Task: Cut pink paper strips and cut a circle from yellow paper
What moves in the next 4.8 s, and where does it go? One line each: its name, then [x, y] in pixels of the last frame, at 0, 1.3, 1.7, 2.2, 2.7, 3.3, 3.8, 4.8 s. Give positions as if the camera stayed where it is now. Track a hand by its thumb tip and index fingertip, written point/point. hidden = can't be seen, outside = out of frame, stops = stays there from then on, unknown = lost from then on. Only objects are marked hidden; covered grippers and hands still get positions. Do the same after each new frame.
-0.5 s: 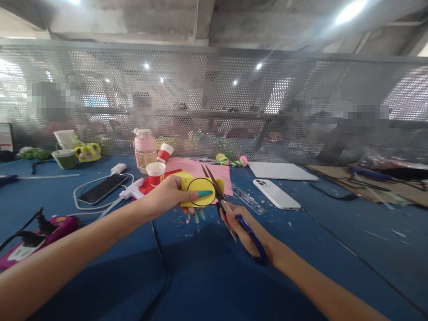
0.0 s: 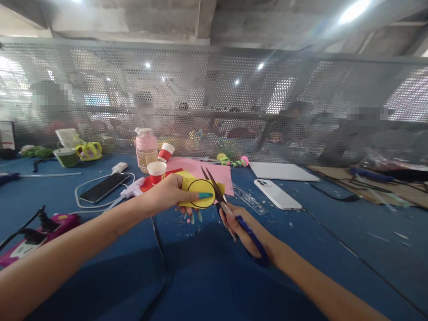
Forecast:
left hand: [204, 198]/[202, 201] [204, 200]/[196, 204] [205, 201]/[195, 204] [202, 202]/[194, 205] [202, 205]/[195, 208] [200, 203]/[194, 206] [208, 202]/[206, 205] [206, 207]/[202, 214]

